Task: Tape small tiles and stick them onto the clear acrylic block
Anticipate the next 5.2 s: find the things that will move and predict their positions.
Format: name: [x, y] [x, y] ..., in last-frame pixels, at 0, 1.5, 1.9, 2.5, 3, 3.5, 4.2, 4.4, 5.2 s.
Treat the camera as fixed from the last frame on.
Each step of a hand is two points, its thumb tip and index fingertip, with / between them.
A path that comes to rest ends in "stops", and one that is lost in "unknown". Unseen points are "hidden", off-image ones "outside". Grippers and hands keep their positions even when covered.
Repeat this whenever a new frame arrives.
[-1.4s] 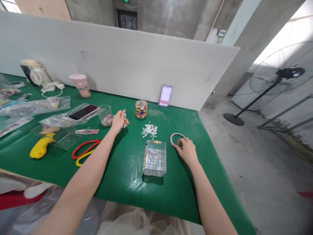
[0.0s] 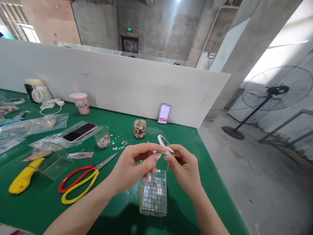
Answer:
white tape roll: [164, 145] [168, 157] [168, 158] [171, 163] [171, 164] [170, 164] [171, 167] [172, 162] [188, 174]
left hand: [157, 154]/[168, 150] [161, 150]/[172, 149] [165, 157]/[170, 152] [165, 161]/[172, 157] [164, 163]/[172, 159] [165, 165]/[171, 160] [166, 156]/[166, 151] [166, 155]/[164, 146] [152, 147]/[149, 143]
right hand: [162, 155]/[164, 156] [177, 157]/[179, 142] [177, 158]/[178, 141] [178, 161]/[179, 141] [178, 161]/[179, 140] [177, 163]/[178, 141] [176, 165]/[176, 142] [173, 165]/[174, 143] [174, 171]/[177, 167]

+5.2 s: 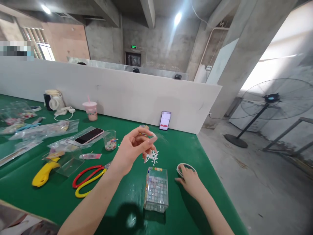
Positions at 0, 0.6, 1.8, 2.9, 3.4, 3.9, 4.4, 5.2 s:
white tape roll: [186, 171] hidden hidden [177, 161] stops
small mosaic tile: hidden hidden hidden [178, 176] [181, 181] [183, 180] [183, 176] [183, 170]
left hand: [156, 137]/[153, 136] [169, 142]/[161, 135] [177, 148]/[175, 160] [177, 176]/[172, 193] [174, 183]/[177, 199] [178, 182]/[174, 195] [187, 169]/[171, 195] [187, 167]/[176, 189]
right hand: [174, 169]/[176, 165] [166, 158]/[162, 144] [174, 152]/[173, 148] [179, 174]/[173, 162] unknown

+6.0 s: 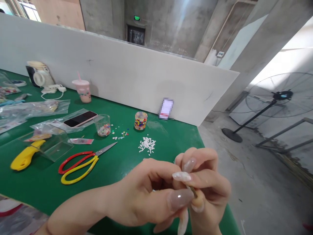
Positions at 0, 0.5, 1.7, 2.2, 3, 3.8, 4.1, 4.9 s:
small mosaic tile: [193, 192] [193, 192] hidden [190, 188] [180, 180] [179, 167] [184, 171] [186, 174]
left hand: [200, 196]/[181, 219] [197, 200]/[177, 219] [198, 189]/[176, 212] [201, 190]/[176, 205] [169, 177]/[169, 194] [173, 164]/[165, 195] [180, 169]/[174, 205] [185, 174]/[179, 207]
right hand: [187, 192]/[182, 183] [189, 194]/[180, 184] [181, 193]/[174, 182] [184, 184]/[179, 180] [182, 179]/[181, 167] [183, 169]/[178, 154] [187, 170]/[177, 165] [188, 173]/[180, 167]

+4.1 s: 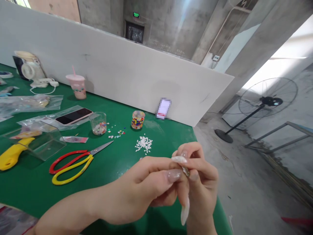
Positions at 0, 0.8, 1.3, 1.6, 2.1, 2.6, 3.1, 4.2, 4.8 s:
left hand: [181, 170]/[176, 205] [187, 174]/[182, 208] [186, 175]/[177, 212] [185, 172]/[177, 210] [182, 169]/[170, 192] [182, 167]/[185, 190] [184, 166]/[177, 189] [183, 165]/[189, 193] [191, 167]/[197, 192]
right hand: [188, 170]/[179, 165] [189, 173]/[182, 167] [189, 177]/[180, 168] [188, 177]/[180, 167] [189, 165]/[178, 163] [187, 164]/[178, 159] [186, 165]/[179, 160] [191, 166]/[182, 164] [180, 164]/[181, 165]

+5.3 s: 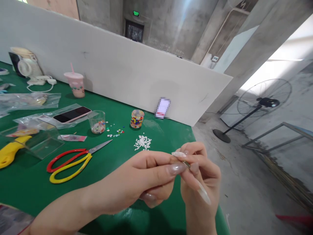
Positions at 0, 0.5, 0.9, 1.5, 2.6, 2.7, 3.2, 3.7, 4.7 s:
small mosaic tile: [187, 164] [187, 164] [189, 166] [184, 165] [186, 163] [177, 161] [158, 158] [153, 160] [156, 160]
left hand: [183, 163]/[199, 190] [191, 167]/[195, 190] [190, 165]/[195, 191] [184, 166]/[156, 176] [176, 166]/[163, 174] [174, 157]/[164, 169] [156, 138]/[153, 141] [149, 135]/[147, 134] [147, 133]/[146, 133]
right hand: [184, 162]/[180, 161] [179, 161]/[181, 161] [179, 161]/[181, 161] [184, 163]/[180, 160] [196, 154]/[185, 160] [201, 152]/[188, 156] [160, 159]/[156, 159] [155, 160]/[152, 159] [159, 155]/[154, 157]

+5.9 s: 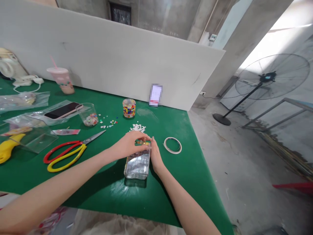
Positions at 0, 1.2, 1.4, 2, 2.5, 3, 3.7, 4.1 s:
left hand: [149, 146]/[150, 141] [152, 144]/[153, 136] [140, 131]/[141, 128] [124, 131]/[126, 134] [119, 120]/[121, 121] [127, 117]/[128, 118] [127, 118]/[127, 117] [109, 118]/[106, 116]
right hand: [144, 141]/[143, 138] [154, 130]/[149, 129] [152, 126]/[148, 125] [145, 126]/[143, 126] [151, 124]/[151, 122] [141, 115]/[142, 113] [142, 112]/[142, 110] [150, 114]/[151, 113]

